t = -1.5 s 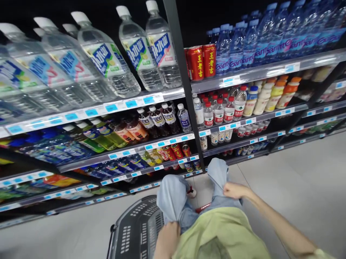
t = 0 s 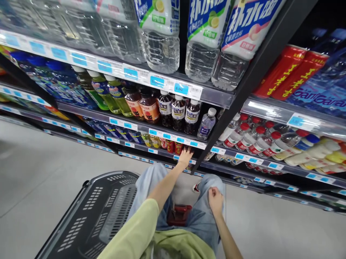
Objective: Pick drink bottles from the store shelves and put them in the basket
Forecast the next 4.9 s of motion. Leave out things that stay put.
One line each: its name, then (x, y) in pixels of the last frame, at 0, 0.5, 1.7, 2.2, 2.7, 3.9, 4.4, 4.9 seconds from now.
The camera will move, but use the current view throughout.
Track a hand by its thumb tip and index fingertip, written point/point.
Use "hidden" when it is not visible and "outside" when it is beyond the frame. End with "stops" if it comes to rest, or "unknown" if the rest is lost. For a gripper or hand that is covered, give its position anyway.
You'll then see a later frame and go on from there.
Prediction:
red drink can with yellow lettering: (188, 151) (188, 150) (177, 221) (182, 214) (185, 214) (181, 211) (180, 207) (184, 216)
left hand: (188, 158)/(194, 151) (190, 162)/(196, 156) (176, 212)/(180, 204) (178, 207)/(180, 200) (178, 206)/(180, 200) (175, 201)/(179, 191) (174, 197)/(178, 188) (176, 208)/(181, 195)
right hand: (210, 187)/(209, 192) (209, 187)/(208, 192) (186, 219)/(175, 230) (176, 224)/(188, 210) (182, 221)/(192, 209) (177, 218)/(184, 210) (176, 216)/(184, 210) (180, 222)/(185, 215)

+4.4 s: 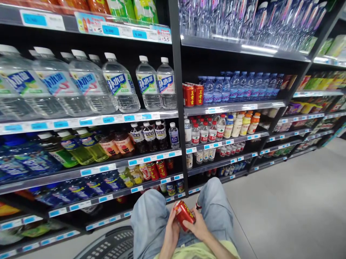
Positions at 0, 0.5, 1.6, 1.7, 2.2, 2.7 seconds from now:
red drink can with yellow lettering: (184, 215) (190, 217) (190, 224) (190, 224) (189, 225) (190, 226)
left hand: (175, 210)/(176, 202) (180, 213)/(180, 205) (184, 222)/(181, 211) (184, 222)/(181, 211) (183, 221)/(182, 216) (184, 221)/(182, 218)
right hand: (183, 222)/(189, 216) (187, 223)/(191, 219) (189, 234)/(196, 221) (189, 234)/(196, 221) (188, 236)/(196, 221) (188, 238)/(196, 220)

